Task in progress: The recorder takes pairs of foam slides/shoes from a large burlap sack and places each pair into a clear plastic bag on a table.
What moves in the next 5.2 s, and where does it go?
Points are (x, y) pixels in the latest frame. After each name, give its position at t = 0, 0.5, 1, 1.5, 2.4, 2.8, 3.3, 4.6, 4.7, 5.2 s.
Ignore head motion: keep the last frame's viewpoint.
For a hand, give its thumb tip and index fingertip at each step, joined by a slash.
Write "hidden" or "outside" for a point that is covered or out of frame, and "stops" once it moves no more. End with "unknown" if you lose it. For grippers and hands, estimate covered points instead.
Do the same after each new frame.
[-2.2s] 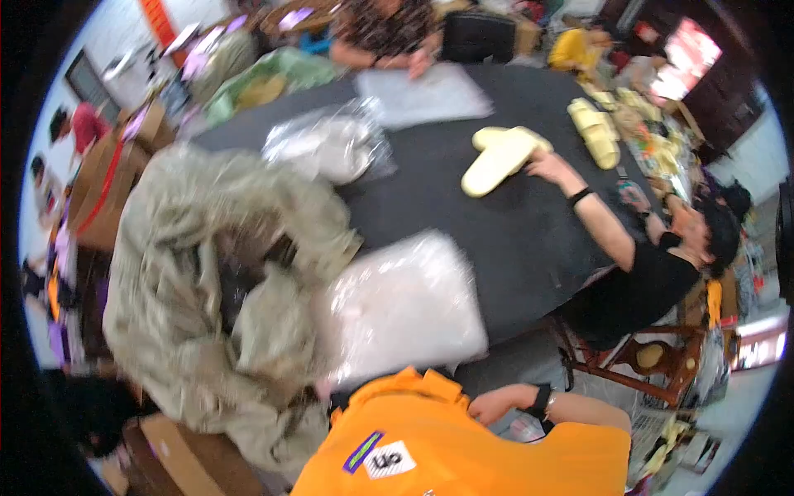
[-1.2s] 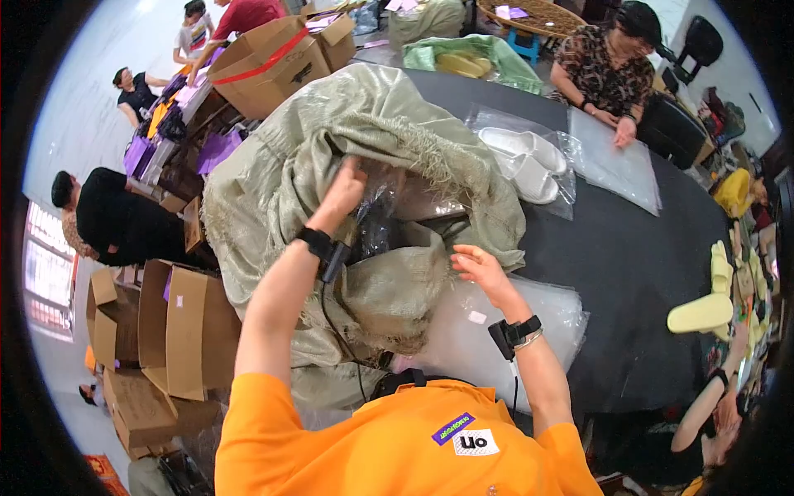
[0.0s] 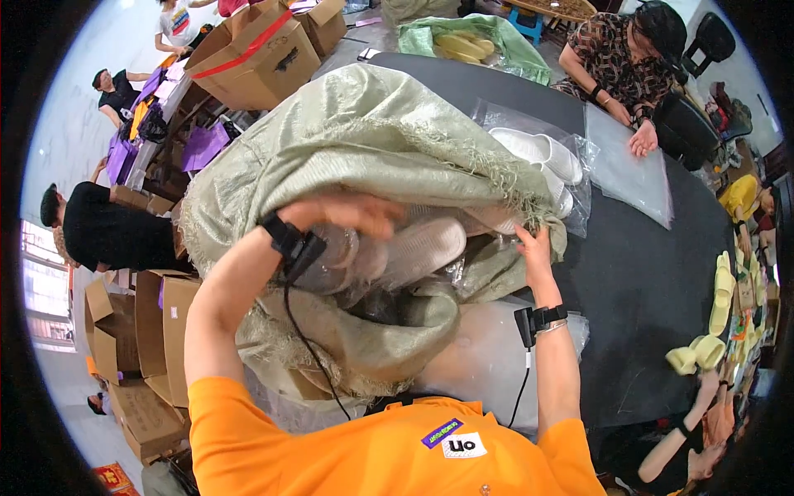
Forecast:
pair of white foam slides: (397, 254) (416, 243) (431, 244) (535, 341) (517, 359) (519, 356) (520, 351) (502, 348) stops
clear plastic bag: (385, 258) (403, 248) (418, 251) (536, 349) (511, 357) (509, 352) (506, 350) (495, 342) stops
left hand: (374, 232)/(394, 208) (422, 264)/(432, 211) (388, 265)/(391, 203) (491, 354)/(497, 286) (462, 372)/(477, 346) (479, 378)/(496, 365) (493, 374)/(503, 355) (474, 365)/(492, 344) (471, 361)/(488, 349) (485, 356)/(499, 349)
right hand: (514, 223)/(527, 207) (479, 236)/(509, 228) (469, 258)/(474, 236) (482, 409)/(485, 391) (569, 385)/(572, 381) (561, 368)/(564, 362) (539, 378)/(536, 364) (553, 335)/(553, 333) (545, 342)/(545, 342) (544, 369)/(551, 359)

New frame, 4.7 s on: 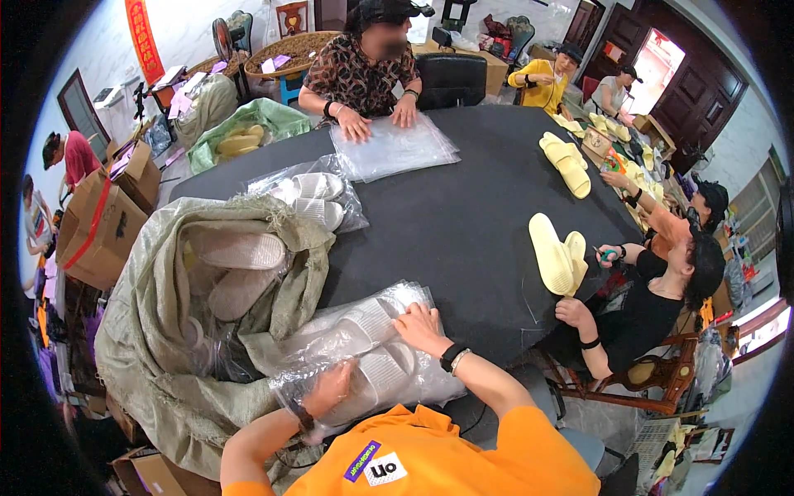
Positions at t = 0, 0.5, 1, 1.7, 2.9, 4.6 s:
pair of white foam slides: (362, 352) (363, 355) (364, 355) (365, 357) (374, 358) (311, 324)
clear plastic bag: (354, 353) (358, 354) (361, 355) (360, 355) (368, 358) (373, 357)
left hand: (346, 376)/(351, 359) (354, 366)/(360, 353) (349, 367)/(362, 351) (376, 357)/(372, 351) (372, 366)/(380, 353) (303, 328)/(304, 318)
right hand: (396, 323)/(402, 323) (418, 343)/(420, 332) (432, 360)/(432, 358) (414, 330)/(411, 310) (432, 355)/(432, 342) (433, 373)/(435, 366)

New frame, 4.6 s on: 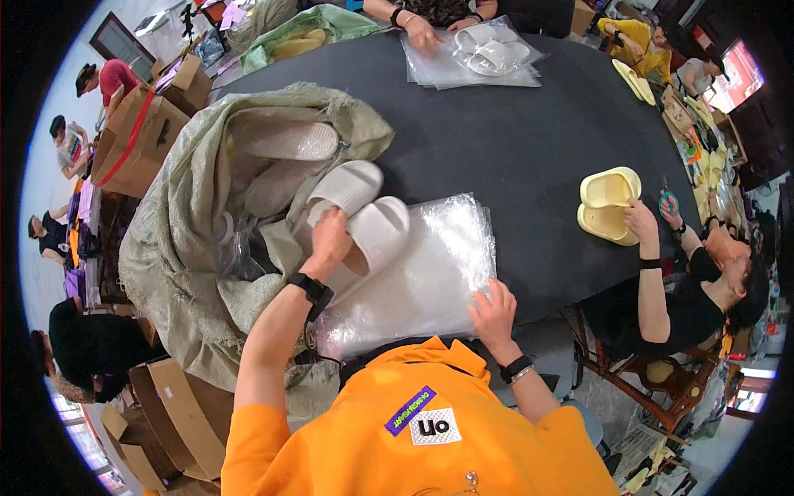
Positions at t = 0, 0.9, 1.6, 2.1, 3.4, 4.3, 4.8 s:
pair of white foam slides: (354, 227) (442, 251) (439, 265) (558, 157) stops
pair of white foam slides: (283, 155) (283, 155) (283, 155) (283, 155) (292, 163) (423, 246) (433, 271)
clear plastic bag: (285, 159) (285, 159) (285, 159) (285, 159) (297, 157) (408, 253) (420, 272)
left hand: (345, 230)/(347, 220) (426, 257)/(434, 246) (420, 269)/(432, 259) (394, 235)/(398, 221) (324, 179)/(334, 162) (278, 172)/(280, 178) (344, 295)/(344, 287)
right hand: (474, 304)/(477, 297) (432, 331)/(437, 293) (474, 284)/(482, 243) (571, 211)/(598, 200) (430, 295)/(426, 285) (470, 264)/(469, 242) (492, 281)/(485, 279)

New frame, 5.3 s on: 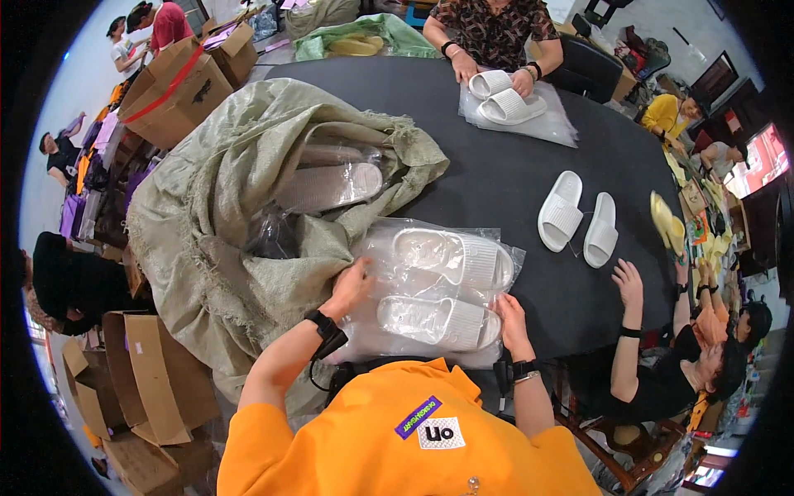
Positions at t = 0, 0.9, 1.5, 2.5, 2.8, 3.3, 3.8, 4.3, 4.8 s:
pair of white foam slides: (447, 291) (429, 296) (434, 298) (315, 214) (444, 249) (405, 234) (413, 298) (460, 298) (564, 294)
clear plastic bag: (434, 294) (416, 295) (424, 299) (455, 298) (430, 319) (436, 301) (431, 292) stops
left hand: (373, 278)/(368, 266) (363, 314)/(370, 311) (421, 313)/(433, 293) (304, 223)/(311, 213) (406, 256)/(403, 237) (386, 245)/(389, 234) (391, 302)/(398, 294) (421, 304)/(429, 291) (407, 298)/(408, 276)
right hand: (500, 298)/(494, 297) (501, 272)/(497, 271) (486, 309)/(484, 305) (543, 312)/(539, 312) (492, 306)/(492, 299) (471, 343)/(473, 334) (444, 355)/(457, 322) (474, 323)/(485, 293) (560, 319)/(563, 298)

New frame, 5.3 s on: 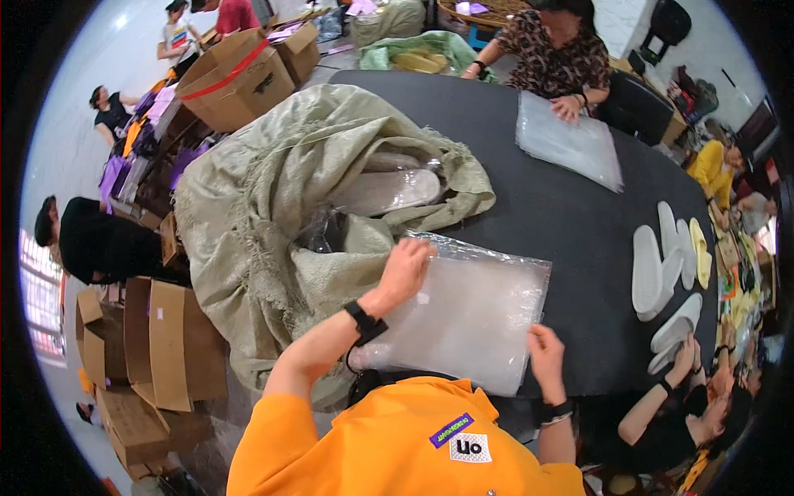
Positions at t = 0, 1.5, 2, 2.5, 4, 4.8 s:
pair of white foam slides: (387, 185) (497, 286) (474, 305) (469, 308) (455, 313) (455, 310)
clear plastic bag: (391, 181) (492, 279) (467, 306) (463, 308) stops
left hand: (424, 262)/(432, 253) (416, 236)/(432, 225) (405, 325)/(412, 316) (401, 310)/(404, 316) (445, 317)/(468, 303) (443, 323)/(453, 305)
right hand: (531, 338)/(533, 326) (529, 315)/(520, 313) (553, 313)/(554, 302) (528, 318)/(544, 306) (521, 347)/(531, 333) (475, 338)/(483, 321)

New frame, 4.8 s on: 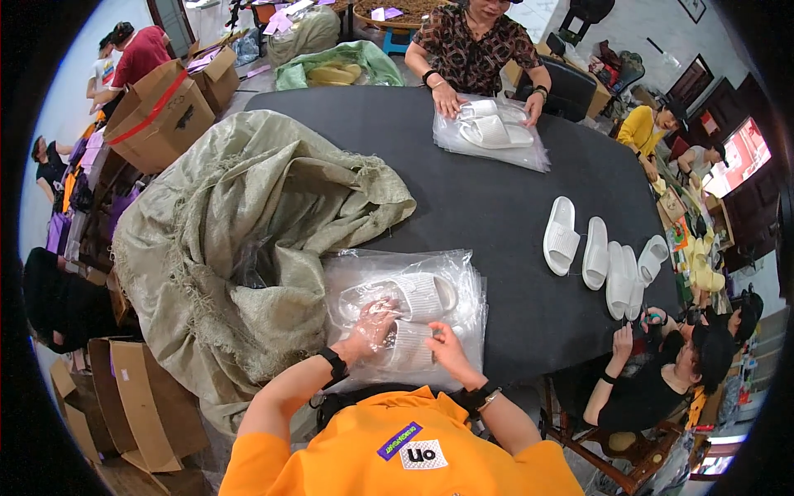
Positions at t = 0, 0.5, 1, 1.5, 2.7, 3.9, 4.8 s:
pair of white foam slides: (399, 319) (402, 318) (419, 313) (353, 295) (395, 256) (427, 337) (566, 248)
clear plastic bag: (403, 319) (409, 319) (407, 316) (440, 320) (401, 330) (396, 318) (396, 318)
left hand: (392, 334)/(398, 313) (402, 334)/(406, 310) (416, 326)/(421, 310) (337, 302)/(337, 287) (386, 265)/(389, 255) (413, 345)/(424, 336) (323, 260)/(312, 242)
right hand: (427, 342)/(432, 324) (491, 335)/(504, 324) (479, 352)/(476, 355) (512, 373)/(509, 377) (460, 368)/(475, 357) (466, 360)/(462, 343) (459, 343)/(461, 322)

